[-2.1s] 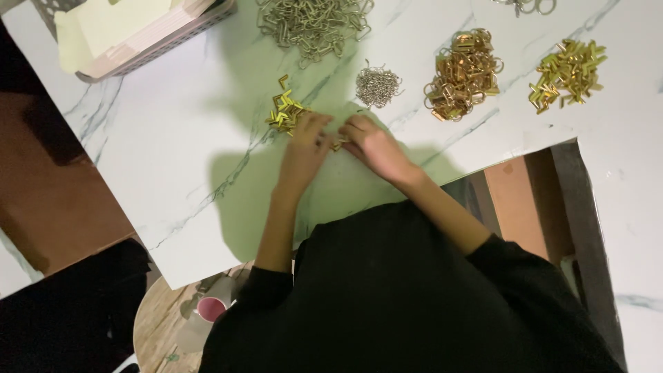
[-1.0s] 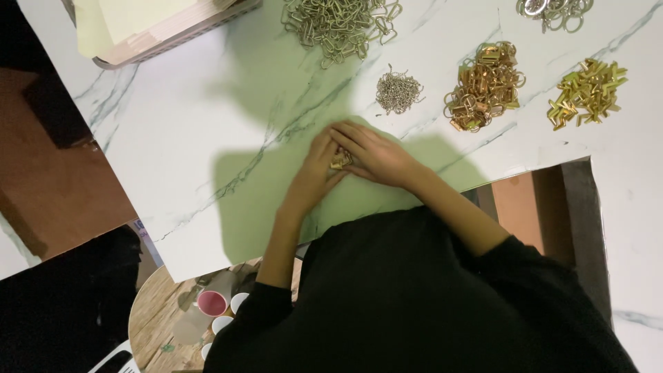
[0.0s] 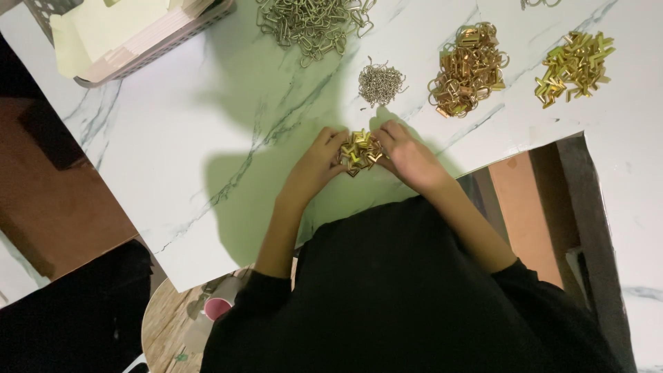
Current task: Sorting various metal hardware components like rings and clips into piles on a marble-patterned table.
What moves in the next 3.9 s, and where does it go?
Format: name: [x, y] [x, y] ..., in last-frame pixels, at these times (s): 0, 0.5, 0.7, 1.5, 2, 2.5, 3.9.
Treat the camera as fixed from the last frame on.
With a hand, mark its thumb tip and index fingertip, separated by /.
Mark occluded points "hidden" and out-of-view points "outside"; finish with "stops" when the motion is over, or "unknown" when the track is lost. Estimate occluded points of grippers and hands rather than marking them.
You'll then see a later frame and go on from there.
small bunch of gold corner clips: [360, 152] [404, 151] [400, 151] [400, 152] [425, 152] [454, 150] [503, 133]
left hand: [347, 169]/[349, 132] [394, 166]/[400, 133] [378, 161]/[384, 130] [378, 167]/[387, 130] [408, 166]/[422, 135] [433, 165]/[452, 133] [476, 150]/[503, 119]
right hand: [380, 160]/[376, 132] [421, 166]/[424, 139] [421, 166]/[425, 138] [419, 177]/[429, 130] [435, 175]/[447, 143] [455, 176]/[478, 138] [500, 154]/[521, 119]

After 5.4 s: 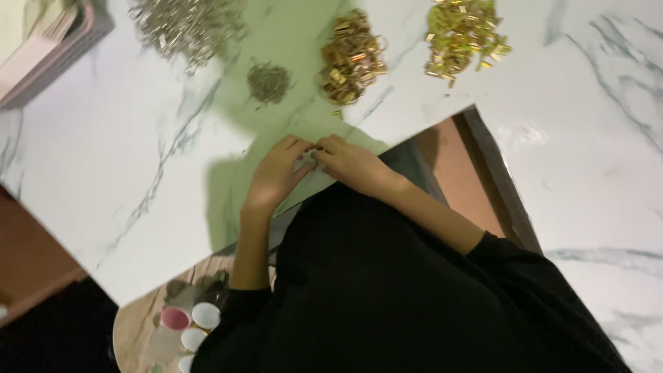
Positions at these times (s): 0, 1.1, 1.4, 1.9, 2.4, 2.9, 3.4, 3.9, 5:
large pile of gold corner clips: [463, 34] [463, 34] [463, 34] [463, 34] [463, 34] [472, 36] [484, 14] [491, 17] [484, 7]
left hand: [312, 167]/[311, 149] [442, 100]/[451, 76] [388, 115]/[389, 95] [337, 127]/[336, 114] [431, 99]/[437, 51] [461, 93]/[473, 1] [472, 74]/outside [474, 71]/outside [301, 152]/[280, 136]
right hand: [328, 172]/[316, 156] [448, 98]/[455, 84] [398, 114]/[396, 102] [348, 133]/[341, 121] [439, 92]/[446, 74] [461, 58]/[519, 13] [482, 41]/outside [486, 36]/outside [302, 151]/[292, 128]

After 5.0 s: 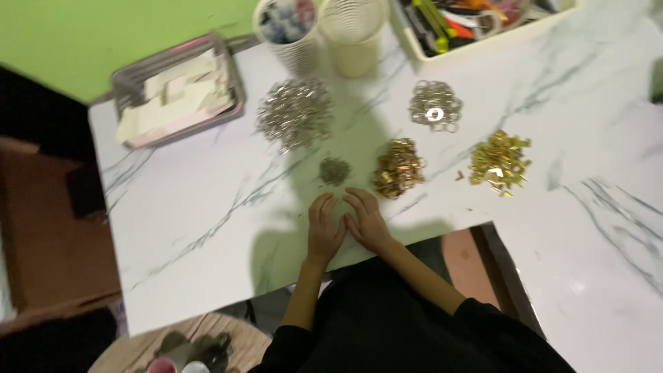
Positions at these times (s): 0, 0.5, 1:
left hand: [345, 217]/[336, 199] [328, 222]/[318, 200] [331, 216]/[323, 195]
right hand: [346, 217]/[346, 196] [339, 215]/[332, 199] [341, 209]/[334, 191]

